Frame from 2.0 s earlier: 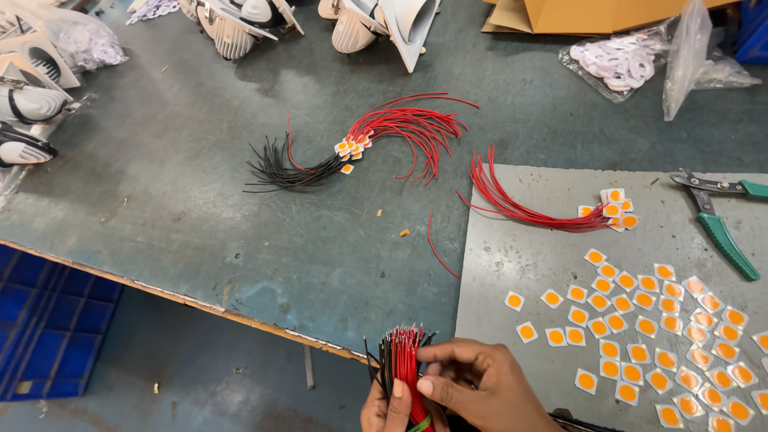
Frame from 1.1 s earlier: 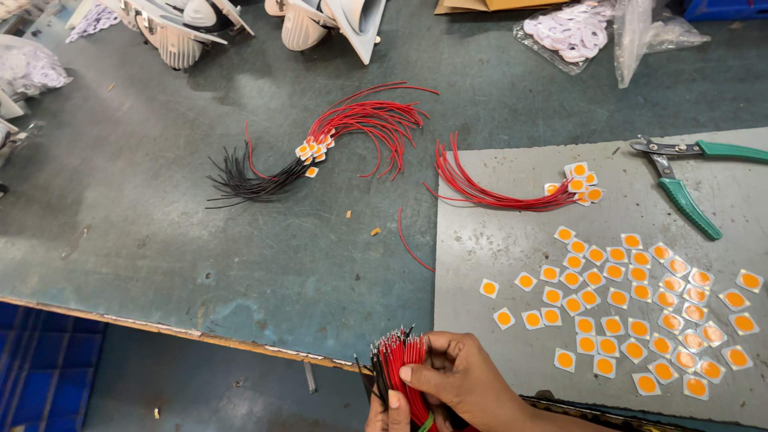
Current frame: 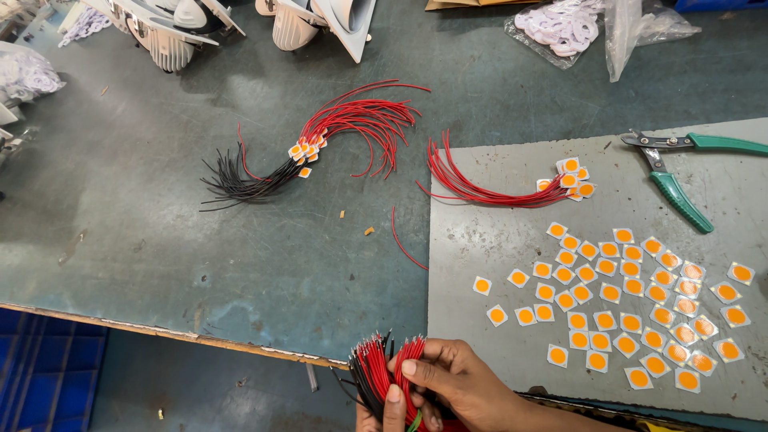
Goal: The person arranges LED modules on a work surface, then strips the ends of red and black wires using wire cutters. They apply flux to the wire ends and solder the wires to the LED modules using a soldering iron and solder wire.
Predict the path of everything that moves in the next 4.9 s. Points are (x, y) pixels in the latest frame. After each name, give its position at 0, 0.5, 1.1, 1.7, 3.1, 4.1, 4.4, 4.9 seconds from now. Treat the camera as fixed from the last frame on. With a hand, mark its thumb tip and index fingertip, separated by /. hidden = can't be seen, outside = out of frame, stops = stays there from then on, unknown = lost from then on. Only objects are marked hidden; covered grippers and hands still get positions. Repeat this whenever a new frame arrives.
green-banded bundle of black and red wires: (382, 396) (383, 400) (374, 402) (420, 427) (303, 331) stops
small bunch of red wires: (408, 366) (414, 366) (417, 377) (650, 324) (461, 396) (493, 399) (495, 405) (495, 414)
green-handled wire cutters: (671, 164) (671, 164) (671, 164) (671, 164) (694, 138) outside outside outside
left hand: (398, 392)/(398, 361) (395, 387)/(395, 358) (399, 387)/(398, 363) (398, 383)/(398, 346) (465, 391)/(476, 388) (522, 396)/(524, 391) (517, 407)/(521, 392) (518, 411)/(520, 395)
right hand: (408, 364)/(396, 378) (406, 368)/(401, 376) (416, 381)/(402, 385) (748, 227)/(702, 233) (669, 149)/(672, 91) outside/(544, 407) outside/(524, 409) outside/(527, 400)

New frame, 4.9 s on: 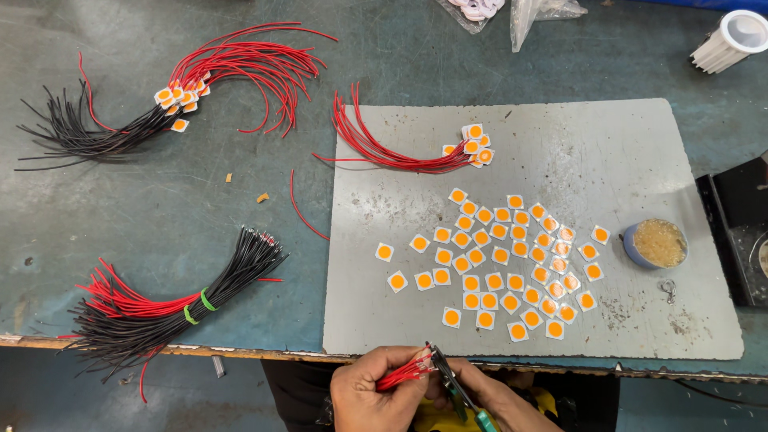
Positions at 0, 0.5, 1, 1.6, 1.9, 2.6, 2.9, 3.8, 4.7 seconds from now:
small bunch of red wires: (398, 376) (400, 377) (396, 380) (393, 364) (394, 365) (395, 371) (408, 390) (404, 407) (370, 377)
green-handled wire cutters: (462, 396) (463, 398) (464, 395) (474, 391) (472, 396) (465, 395) (466, 398) (461, 402) (445, 402)
left hand: (420, 370)/(422, 355) (422, 373)/(422, 356) (419, 374)/(423, 361) (411, 358)/(409, 343) (412, 356)/(416, 353) (418, 361)/(416, 347) (424, 372)/(422, 353) (418, 376)/(411, 361) (388, 366)/(390, 361)
right hand: (452, 418)/(429, 359) (451, 391)/(429, 381) (454, 412)/(427, 363) (467, 405)/(441, 369) (461, 409)/(437, 377) (457, 414)/(427, 371) (459, 422)/(430, 364) outside/(425, 386) (432, 419)/(410, 391)

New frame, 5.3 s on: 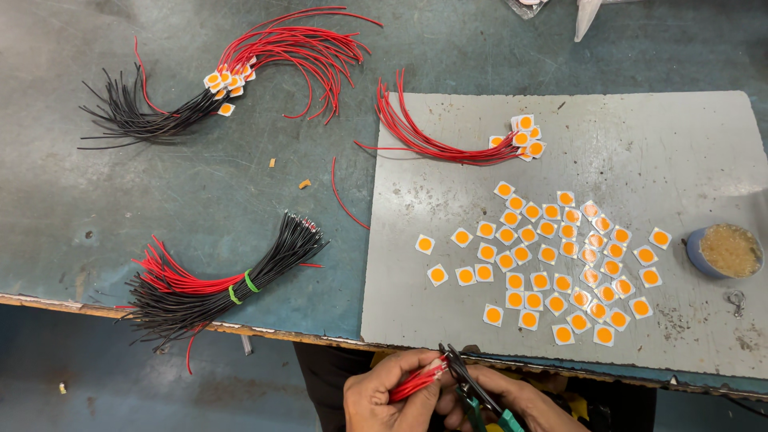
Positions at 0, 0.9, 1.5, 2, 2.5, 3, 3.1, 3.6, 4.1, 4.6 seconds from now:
small bunch of red wires: (412, 383) (372, 403) (322, 422) (343, 407) (341, 409) (339, 411) (339, 411) (344, 414) stops
green-handled wire cutters: (481, 397) (450, 410) (395, 414) (423, 409) (421, 417) (414, 413) (413, 412) (413, 410) (440, 391) (434, 392)
left hand: (436, 372)/(434, 357) (393, 391)/(392, 374) (337, 407)/(335, 394) (352, 394)/(357, 387) (350, 397)/(353, 386) (354, 394)/(353, 382) (354, 394)/(353, 381) (361, 396)/(362, 382) stops
right hand: (470, 422)/(441, 371) outside/(421, 391) outside/(368, 402) outside/(387, 405) outside/(391, 405) outside/(380, 396) outside/(379, 396) outside/(381, 395) (455, 410)/(407, 372) (443, 418)/(404, 378)

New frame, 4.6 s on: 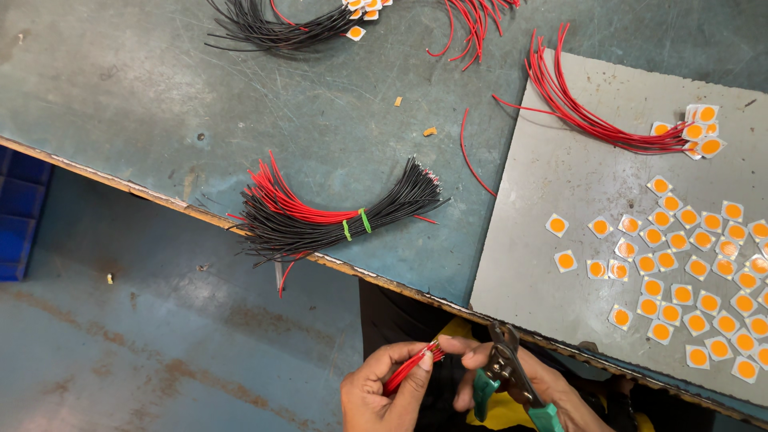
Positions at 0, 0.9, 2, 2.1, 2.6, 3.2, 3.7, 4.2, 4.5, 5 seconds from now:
small bunch of red wires: (404, 370) (405, 374) (403, 373) (402, 373) (398, 372) (388, 378) (376, 375) (372, 364) (385, 360) (390, 369)
green-handled wire cutters: (510, 379) (506, 384) (484, 392) (484, 392) (480, 391) (469, 392) (456, 386) (464, 378) (474, 371) (472, 389)
left hand: (423, 358)/(424, 349) (426, 364)/(425, 346) (424, 365)/(428, 352) (424, 364)/(427, 353) (422, 362)/(425, 351) (410, 367)/(413, 355) (392, 360)/(399, 361) (390, 357)/(400, 358) (380, 353)/(387, 345) (401, 355)/(405, 355)
right hand: (524, 409)/(473, 357) (493, 391)/(463, 365) outside/(459, 360) outside/(459, 357) outside/(450, 359) outside/(431, 370) (464, 429)/(419, 376) (461, 421)/(429, 371) (491, 414)/(440, 363) (468, 429)/(436, 379)

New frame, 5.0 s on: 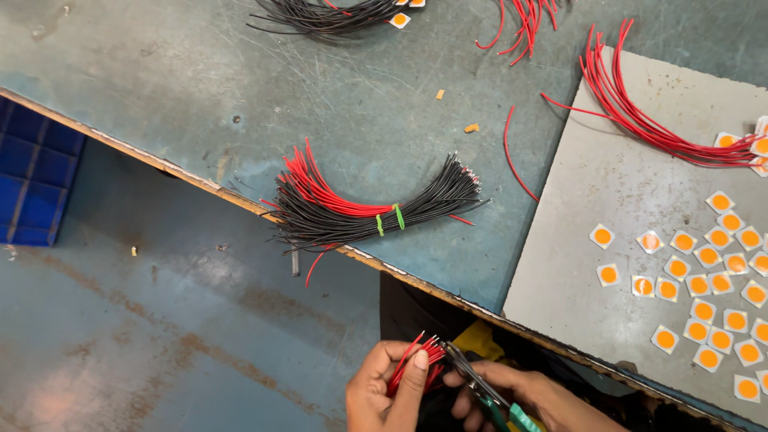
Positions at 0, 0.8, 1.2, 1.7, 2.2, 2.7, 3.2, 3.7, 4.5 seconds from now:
left hand: (420, 352)/(423, 353) (432, 362)/(435, 362) (434, 362)/(437, 362) (423, 365)/(426, 369) (417, 362)/(422, 366) (407, 362)/(412, 368) (410, 360)/(409, 351) (418, 361)/(422, 350) (420, 369)/(426, 360)
right hand: outside/(453, 379) outside/(459, 358) outside/(457, 359) (498, 428)/(461, 372) (500, 427)/(457, 373) outside/(470, 370) outside/(461, 377) outside/(454, 369) outside/(451, 372)

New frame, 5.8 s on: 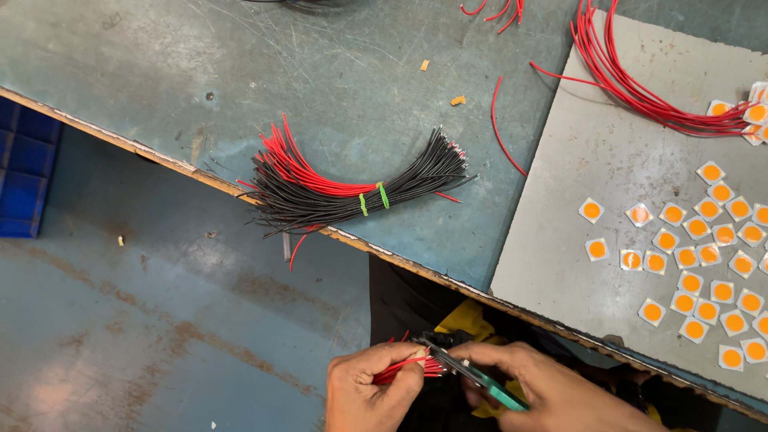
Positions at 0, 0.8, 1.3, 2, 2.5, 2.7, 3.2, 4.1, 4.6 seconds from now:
small bunch of red wires: (402, 370) (393, 344) (398, 361) (401, 368) (394, 367) (398, 362) (392, 351) (383, 340) (384, 344)
green-handled wire cutters: (476, 377) (479, 364) (477, 377) (480, 377) (470, 374) (467, 370) (470, 367) (471, 368) (597, 401)
left hand: (410, 365)/(423, 350) (398, 337)/(403, 320) (416, 347)/(414, 334) (418, 354)/(422, 340) (409, 353)/(413, 340) (391, 351)/(404, 346) (381, 342)/(396, 346) (379, 341)/(385, 337) (358, 338)/(380, 327)
right hand: (503, 424)/(450, 358) (477, 406)/(444, 356) (481, 421)/(452, 350) (492, 429)/(454, 347) (485, 422)/(438, 358) (480, 420)/(433, 355) (476, 413)/(438, 358) (471, 411)/(431, 363) (565, 387)/(517, 366)

